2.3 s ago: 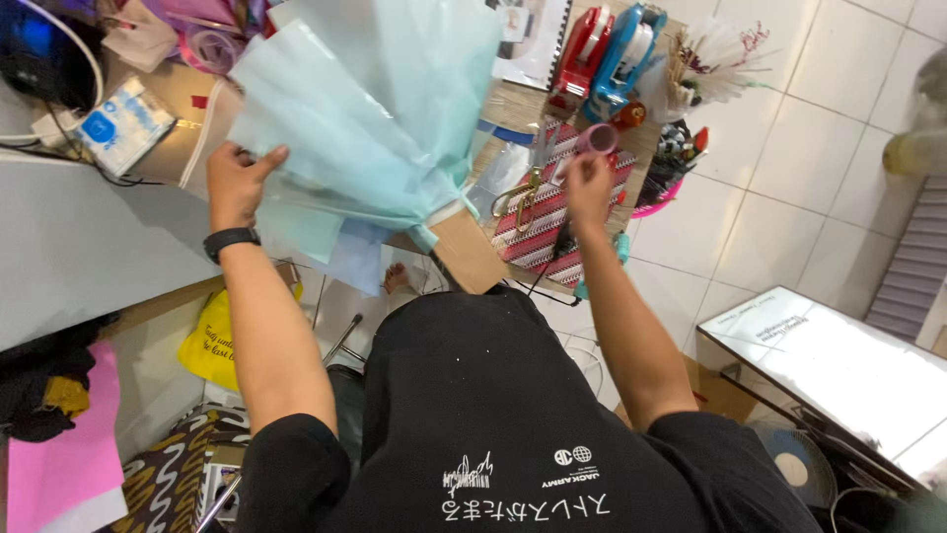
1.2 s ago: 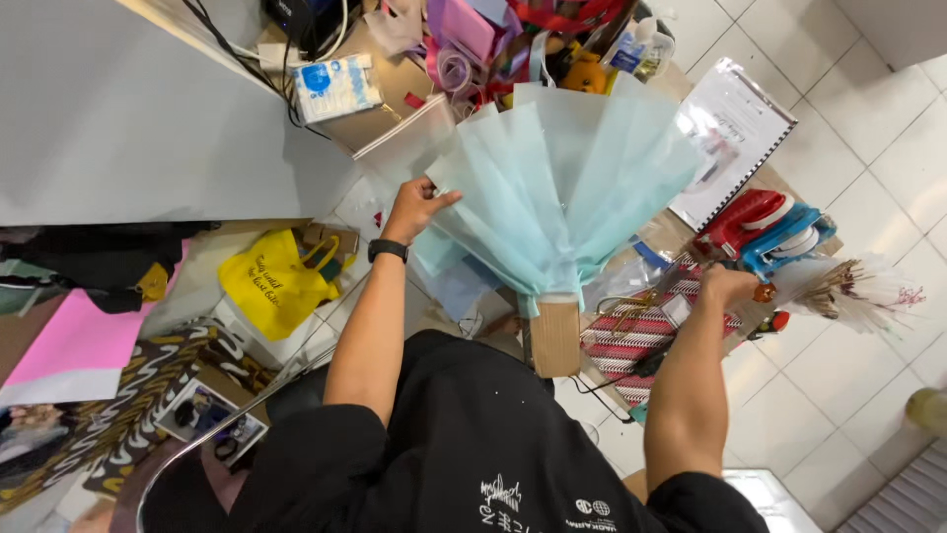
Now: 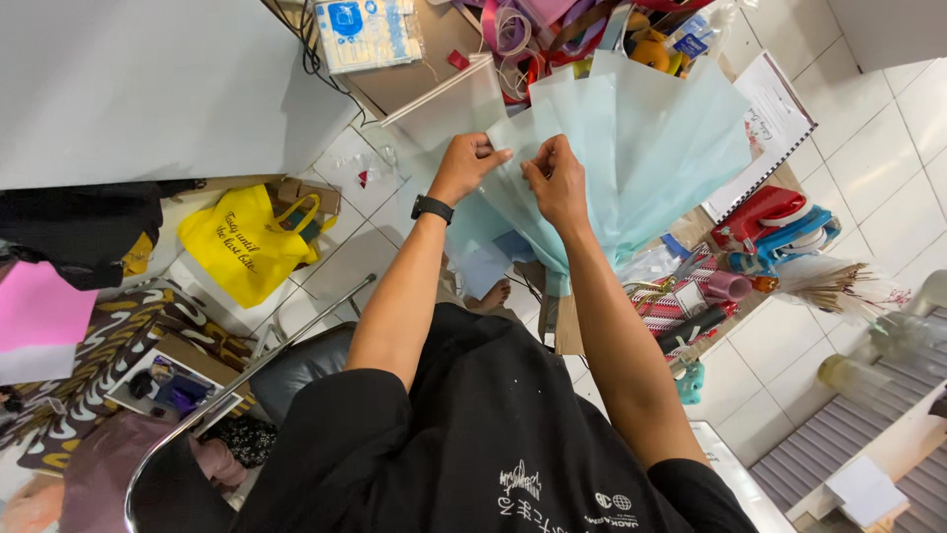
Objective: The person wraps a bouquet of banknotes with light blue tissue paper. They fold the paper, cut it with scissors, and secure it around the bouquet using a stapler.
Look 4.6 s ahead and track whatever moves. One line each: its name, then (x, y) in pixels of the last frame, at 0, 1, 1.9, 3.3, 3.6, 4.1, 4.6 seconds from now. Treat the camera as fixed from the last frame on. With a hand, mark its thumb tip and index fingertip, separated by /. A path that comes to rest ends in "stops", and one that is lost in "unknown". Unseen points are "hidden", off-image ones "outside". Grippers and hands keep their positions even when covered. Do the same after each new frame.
banknote bouquet in light blue wrap: (614, 166) (603, 173) (652, 180) (592, 163) stops
left hand: (511, 154)/(507, 151) (493, 135)/(475, 112) (630, 268)/(635, 261) (489, 186)/(486, 148) (490, 177)/(485, 158) (490, 187)/(487, 147) (489, 186)/(482, 138)
right hand: (526, 165)/(540, 158) (612, 233)/(622, 249) (738, 226)/(740, 224) (535, 223)/(539, 216) (515, 207)/(519, 201) (523, 196)/(525, 190) (513, 207)/(521, 185)

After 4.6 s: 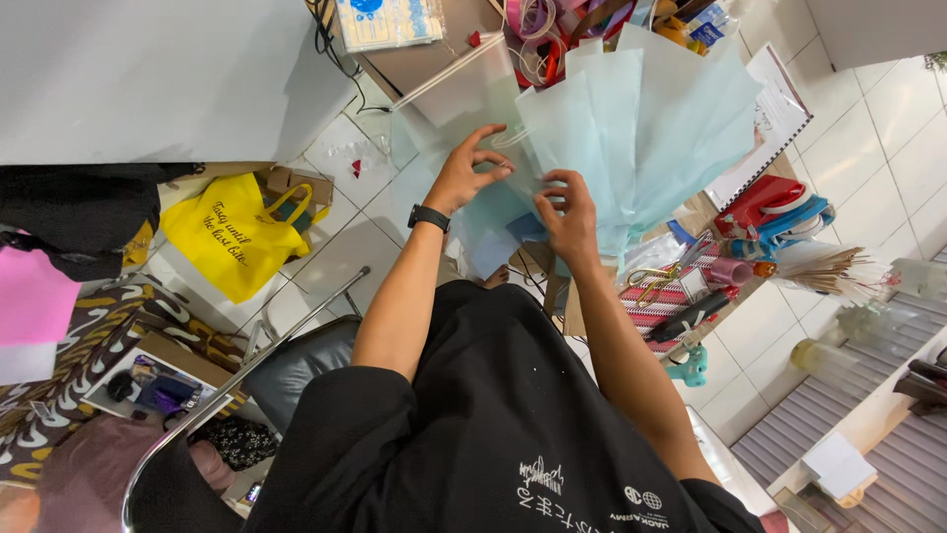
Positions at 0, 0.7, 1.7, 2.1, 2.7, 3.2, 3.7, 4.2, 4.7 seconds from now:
banknote bouquet in light blue wrap: (621, 145) (627, 148) (629, 143) (629, 140) (629, 136) (624, 132) (628, 149) (636, 153) (719, 226)
left hand: (513, 176)/(506, 127) (524, 164)/(493, 107) (519, 147)/(512, 133) (517, 142)/(514, 131) (517, 137)/(512, 128) (514, 138)/(507, 128) (472, 96)/(471, 94) (564, 257)/(552, 267) (719, 336)/(659, 294)
right hand: (537, 197)/(547, 174) (534, 197)/(545, 177) (540, 183)/(544, 182) (523, 163)/(535, 136) (525, 159)/(542, 152) (532, 181)/(563, 167) (582, 256)/(615, 261) (582, 284)/(621, 282) (642, 323)/(676, 316)

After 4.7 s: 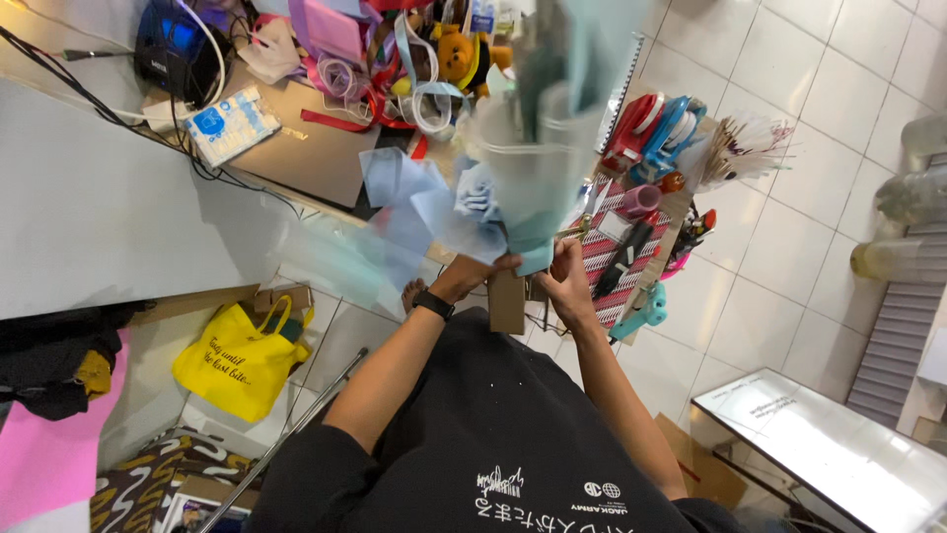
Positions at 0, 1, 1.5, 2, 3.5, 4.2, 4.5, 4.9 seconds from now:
banknote bouquet in light blue wrap: (525, 155) (483, 182) (473, 181) (488, 189) (497, 193) (499, 195) (509, 189) (509, 198)
gold-handled scissors: (587, 219) (587, 219) (587, 219) (587, 219) (587, 219) (547, 291) (530, 289) (528, 302)
left hand: (547, 244)/(516, 238) (463, 271)/(425, 237) (457, 278)/(415, 241) (408, 261)/(408, 252) (524, 279)/(474, 263) (395, 273)/(377, 269) (445, 243)/(436, 247) (397, 216)/(437, 221)
right hand: (528, 274)/(557, 254) (565, 246)/(570, 245) (592, 261)/(588, 268) (618, 162)/(626, 157) (576, 280)/(576, 277) (538, 292)/(537, 291) (501, 285)/(522, 281) (495, 303)/(525, 290)

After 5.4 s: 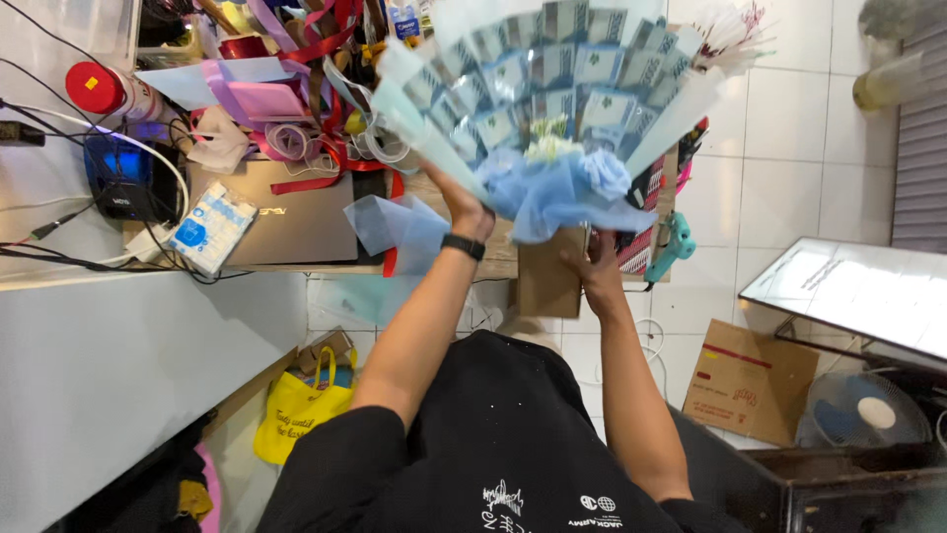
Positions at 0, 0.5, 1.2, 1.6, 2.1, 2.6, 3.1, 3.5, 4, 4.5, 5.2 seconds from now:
banknote bouquet in light blue wrap: (547, 126) (542, 41) (467, 56) stops
mint gradient wrapping sheet: (355, 299) (355, 299) (355, 299) (355, 299) (355, 299) (355, 299) (356, 283) (363, 285) (362, 289) (380, 298) (385, 312)
pale blue wrapping sheet: hidden hidden hidden hidden (356, 338) (356, 338) (356, 338) (356, 338) (356, 338) (365, 292) (329, 340)
blue tissue paper piece: (397, 237) (397, 237) (435, 238) (449, 242) stops
gold-handled scissors: (592, 240) (576, 120) (586, 183) (550, 214) stops
left hand: (415, 148)/(447, 129) (480, 150)/(482, 152) (477, 225)/(454, 207) (465, 312)/(468, 309) (404, 397)/(408, 390) (370, 354)/(372, 350) (392, 313)/(381, 313) (404, 315)/(394, 314) (394, 314)/(386, 316) (385, 326)/(389, 328) (395, 328)/(393, 327)
right hand: (556, 254)/(588, 210) (542, 136)/(568, 120) (575, 196)/(564, 208) (533, 247)/(529, 256) (441, 366)/(441, 369) (381, 328)/(382, 330) (390, 276)/(388, 261) (399, 279)/(400, 272) (394, 286)/(396, 280) (412, 264)/(423, 256) (419, 310)/(407, 300)

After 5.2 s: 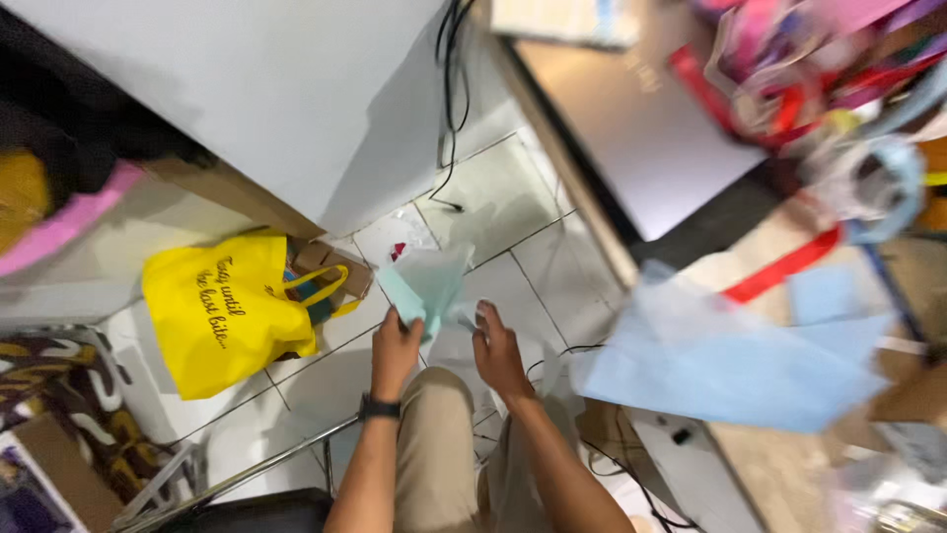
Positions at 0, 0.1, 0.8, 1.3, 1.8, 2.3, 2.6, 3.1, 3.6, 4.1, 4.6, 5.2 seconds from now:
mint gradient wrapping sheet: (422, 284) (418, 295) outside outside stops
pale blue wrapping sheet: (462, 318) (582, 297) hidden hidden hidden hidden hidden hidden hidden hidden hidden hidden
left hand: (417, 321)/(409, 313) (422, 341)/(416, 327) (695, 90)/(666, 37) (443, 25)/(408, 27) outside outside unknown
right hand: (477, 333)/(475, 305) (493, 351)/(488, 312) outside outside outside outside outside outside (807, 357)/(828, 335) (892, 361)/(903, 360) outside (902, 375)/(904, 382)

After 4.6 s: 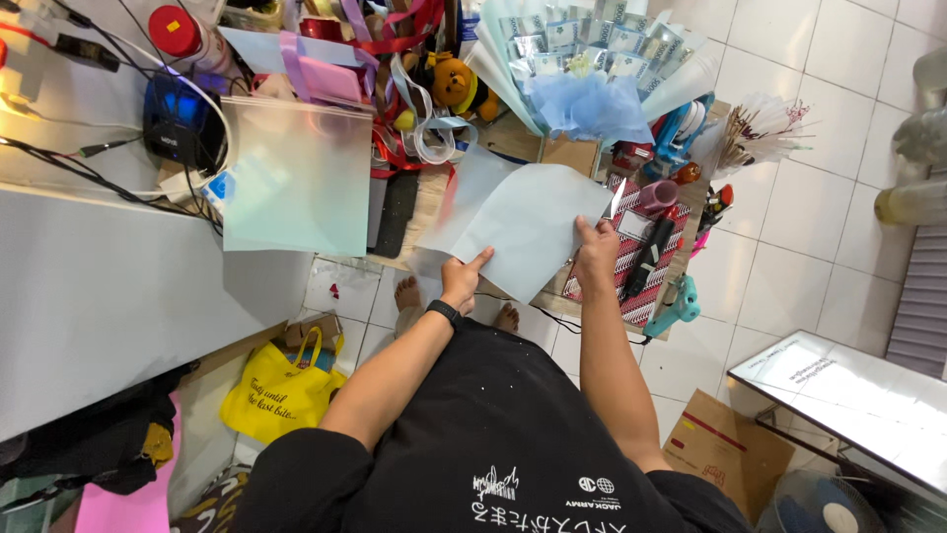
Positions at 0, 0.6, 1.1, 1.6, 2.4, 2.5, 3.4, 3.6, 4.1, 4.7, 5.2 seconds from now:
pale blue wrapping sheet: (518, 222) (522, 233) (511, 228) (513, 227) (550, 216) (551, 218) (564, 173) (527, 200) (542, 216) (536, 258) (546, 244)
gold-handled scissors: (613, 207) (613, 207) (600, 232) (605, 254) (583, 351) (573, 349) (594, 311) (585, 302) (604, 309) (640, 246) (615, 215)
left hand: (490, 250)/(479, 252) (504, 270)/(499, 270) (490, 258)/(482, 256) (498, 261)/(492, 262) (536, 237)/(531, 246) (536, 239)/(531, 249) (524, 216)/(517, 221) (507, 240)/(500, 248) (519, 252)/(506, 256) (504, 264)/(490, 259) (539, 239)/(514, 221)
right hand: (575, 213)/(583, 213) (572, 238)/(585, 236) (571, 253)/(599, 259) (599, 263)/(598, 268) (582, 369)/(576, 390) (572, 364)/(561, 386) (638, 328)/(576, 344) (623, 314)/(569, 335) (639, 324)/(597, 344) (620, 248)/(618, 260) (643, 225)/(583, 227)

